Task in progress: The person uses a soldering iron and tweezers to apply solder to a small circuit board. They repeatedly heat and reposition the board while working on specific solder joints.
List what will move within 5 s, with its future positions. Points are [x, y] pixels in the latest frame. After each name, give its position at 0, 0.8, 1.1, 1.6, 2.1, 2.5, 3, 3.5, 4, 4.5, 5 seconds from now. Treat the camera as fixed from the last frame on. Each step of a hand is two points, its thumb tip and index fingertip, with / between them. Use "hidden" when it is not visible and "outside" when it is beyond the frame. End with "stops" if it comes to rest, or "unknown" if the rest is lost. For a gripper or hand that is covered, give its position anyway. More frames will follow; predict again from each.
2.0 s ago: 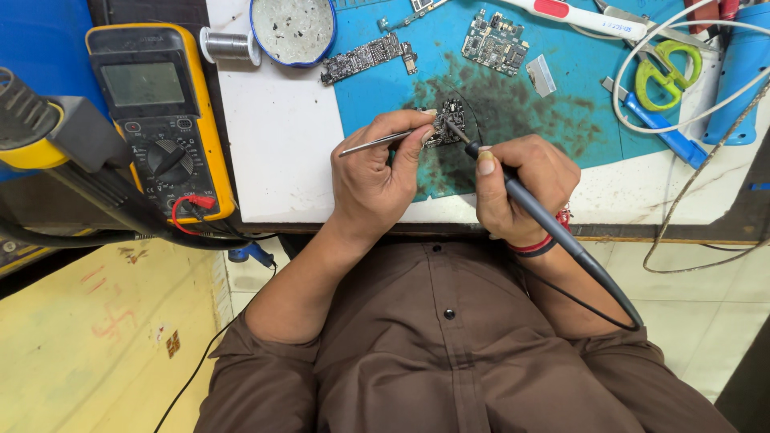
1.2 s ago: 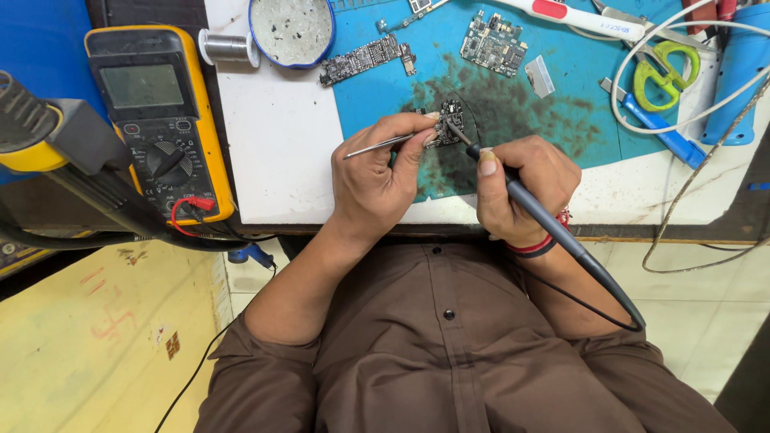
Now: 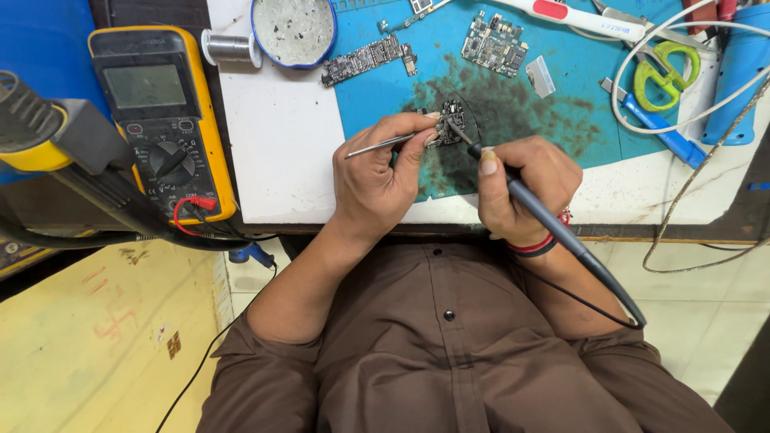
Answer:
soldering iron: [529, 200] [533, 198] [535, 198] [535, 200] [538, 201] [536, 200] [540, 201] [499, 181] [482, 170] [516, 178] [529, 211]
metal tweezers: [389, 142] [389, 143] [388, 143] [389, 144] [389, 143] [389, 143] [390, 141] [378, 138] [355, 131] [360, 180] [361, 146]
left hand: [432, 133]/[428, 119] [431, 133]/[430, 119] [430, 134]/[429, 121] [432, 133]/[429, 119] [431, 134]/[428, 121] [431, 133]/[430, 122] [430, 132]/[429, 118] [424, 134]/[424, 124] [399, 127]/[398, 114] [393, 148]/[385, 118] [407, 129]/[406, 119]
right hand: [488, 151]/[495, 162] [491, 147]/[499, 156] [492, 147]/[500, 156] [493, 149]/[501, 160] [496, 151]/[504, 161] [496, 147]/[502, 158] [498, 149]/[505, 157] [474, 129]/[473, 113] [439, 147]/[470, 107] [480, 138]/[506, 116] [476, 166]/[487, 162]

